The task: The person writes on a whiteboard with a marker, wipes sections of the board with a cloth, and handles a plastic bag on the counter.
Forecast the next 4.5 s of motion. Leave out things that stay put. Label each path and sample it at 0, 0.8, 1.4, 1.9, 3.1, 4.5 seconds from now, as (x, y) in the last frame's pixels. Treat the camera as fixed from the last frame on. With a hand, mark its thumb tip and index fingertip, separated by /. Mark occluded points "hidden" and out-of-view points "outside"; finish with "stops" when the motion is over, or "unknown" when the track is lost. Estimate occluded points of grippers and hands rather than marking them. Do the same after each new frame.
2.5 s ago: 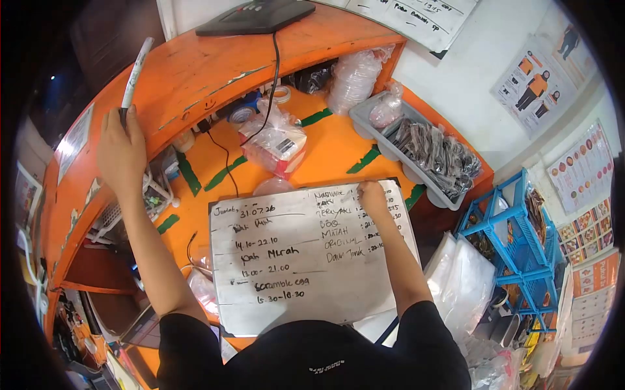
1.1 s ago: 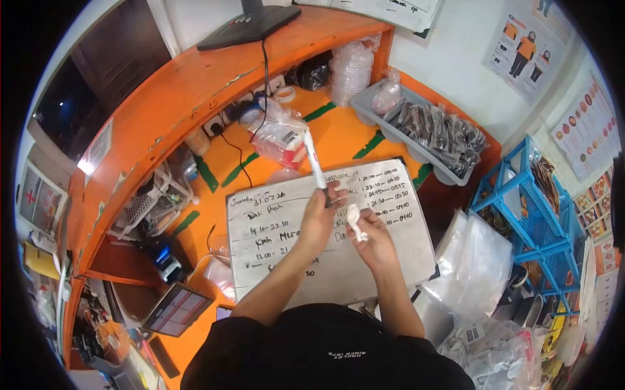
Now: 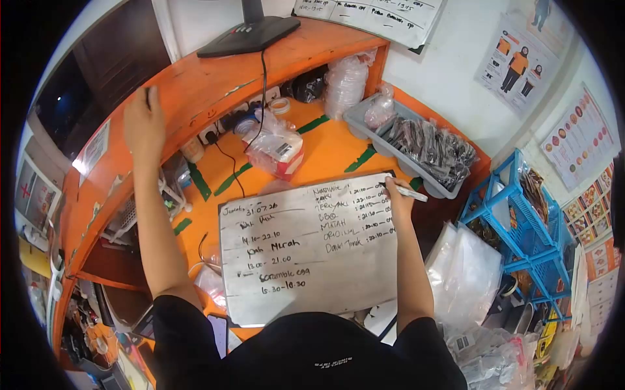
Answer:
white marker pen: (408, 192) (370, 175) (373, 174) (375, 175) (386, 173) (379, 176)
black marker cap: (147, 97) (164, 103) stops
left hand: (153, 87)/(148, 93) (171, 94)/(161, 102) stops
right hand: (387, 176)/(387, 180) (355, 178)/(360, 177) (359, 178)/(363, 175) (362, 177)/(366, 175) (372, 175)/(376, 175) (364, 177)/(368, 175)

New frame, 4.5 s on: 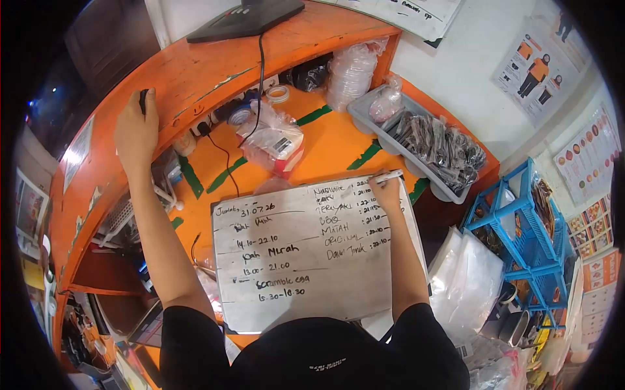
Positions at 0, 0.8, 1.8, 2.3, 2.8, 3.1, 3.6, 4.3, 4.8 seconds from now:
white marker pen: (386, 177) (404, 173) (407, 172) (408, 172) (409, 170) (440, 201) (391, 307) (400, 322) (406, 333)
black marker cap: (144, 100) (144, 100) (144, 101) (144, 101) (144, 101) (137, 111) (351, 284) (362, 310) hidden
right hand: (370, 178)/(374, 176) (388, 173)/(393, 173) (393, 172)/(398, 170) (395, 170)/(400, 171) (397, 169)/(402, 169) (429, 187)/(427, 190) (406, 295)/(379, 291) (407, 311)/(386, 310) (412, 322)/(392, 329)

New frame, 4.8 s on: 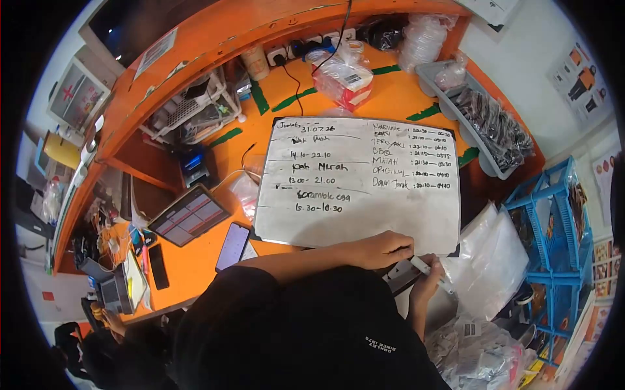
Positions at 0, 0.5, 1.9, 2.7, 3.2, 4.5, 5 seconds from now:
white marker pen: (430, 272) (389, 268) (304, 212) (383, 294) (381, 326) (279, 174) (280, 174)
black marker cap: hidden hidden hidden (355, 270) hidden hidden (277, 196)
whiteboard with handwritten times: (359, 183) (359, 183) (383, 181) (415, 246) (415, 246) (339, 172) (339, 172)
left hand: (411, 251)/(407, 253) (371, 234)/(363, 249) (288, 219)/(286, 230) (360, 282)/(364, 274) (368, 316)/(374, 313) (283, 188)/(290, 188) (280, 190)/(288, 186)
right hand: (439, 258)/(416, 265) (387, 251)/(377, 255) (494, 184)/(492, 193) (378, 284)/(363, 283) (376, 306)/(371, 300) (366, 149)/(364, 143) (361, 154)/(358, 152)

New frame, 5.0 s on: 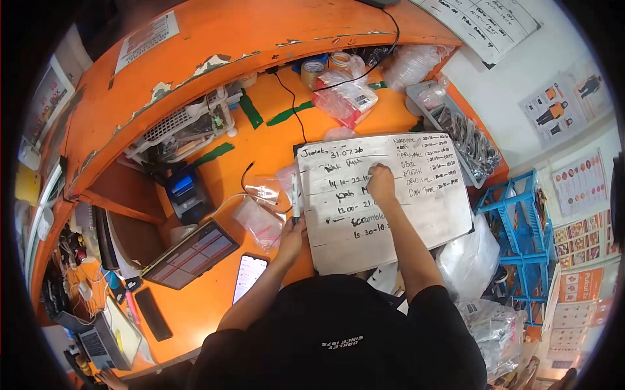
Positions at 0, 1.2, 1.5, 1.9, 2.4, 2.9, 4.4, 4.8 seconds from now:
white marker pen: (295, 198) (298, 198) (341, 216) (433, 263) (456, 295) (434, 328) (438, 307) (437, 308)
black marker cap: (294, 221) hidden hidden (413, 283) (433, 310) (416, 314) hidden hidden
crumpled white tissue: (371, 172) (334, 181) (372, 230) (422, 299) (433, 328) (422, 335) (424, 296) (423, 299)
whiteboard with handwritten times: (385, 202) (394, 202) (438, 219) (484, 291) stops
left hand: (300, 216)/(304, 210) (299, 217)/(301, 217) (336, 225)/(336, 223) (417, 293)/(420, 287) (430, 321)/(436, 313) (415, 319)/(428, 317) (422, 289)/(424, 286) (427, 288)/(423, 287)
right hand: (375, 175)/(370, 173) (339, 184)/(333, 177) (404, 227)/(405, 224) (433, 295)/(432, 288) (441, 329)/(440, 322) (443, 329)/(433, 325) (437, 303)/(435, 302) (436, 304)/(434, 302)

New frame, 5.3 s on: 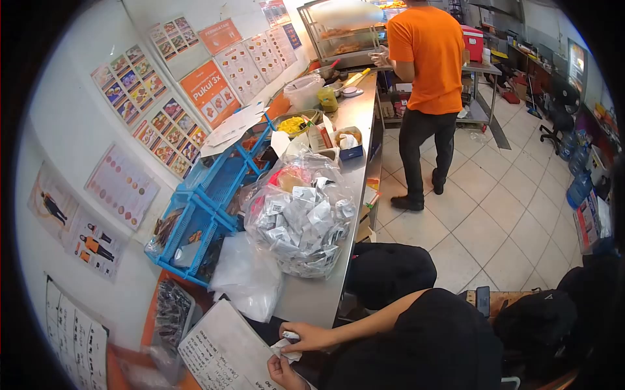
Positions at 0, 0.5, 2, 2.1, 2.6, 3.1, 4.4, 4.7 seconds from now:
white marker pen: (290, 335) (291, 342) (296, 357) (292, 352) (292, 352) (292, 349) (293, 348) (290, 342)
crumpled white tissue: (285, 351) (282, 353) (295, 366) (295, 366) (295, 365) (289, 363) (305, 364) (300, 361)
left hand: (280, 354)/(279, 351) (287, 354)/(283, 353) (289, 359)/(288, 351) (283, 357)/(284, 351) (284, 356)/(283, 352) (285, 357)/(282, 353) (290, 355)/(292, 355) (294, 356)/(290, 351)
right hand: (283, 347)/(285, 337) (287, 349)/(289, 342) (295, 357)/(289, 353) (294, 356)/(291, 350) (297, 354)/(297, 349) (292, 351)/(294, 347) (296, 356)/(294, 349) (292, 352)/(292, 347)

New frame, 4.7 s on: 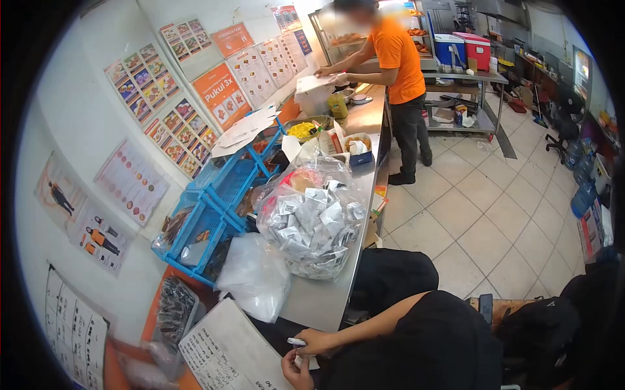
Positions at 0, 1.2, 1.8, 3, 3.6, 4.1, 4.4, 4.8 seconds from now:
white marker pen: (296, 342) (283, 367) (286, 343) (298, 339) (289, 332) (278, 378) outside (224, 389)
crumpled white tissue: (305, 362) hidden (269, 305) (298, 357) (296, 360) hidden hidden hidden
left hand: (299, 356)/(294, 351) (260, 263)/(260, 254) (268, 307)/(265, 297) (283, 343)/(290, 342) (283, 351)/(280, 343) outside outside outside
right hand: (297, 352)/(297, 347) (275, 348)/(234, 317) (289, 345)/(265, 327) (297, 345)/(298, 338) (282, 337)/(284, 334) outside/(284, 387) outside outside

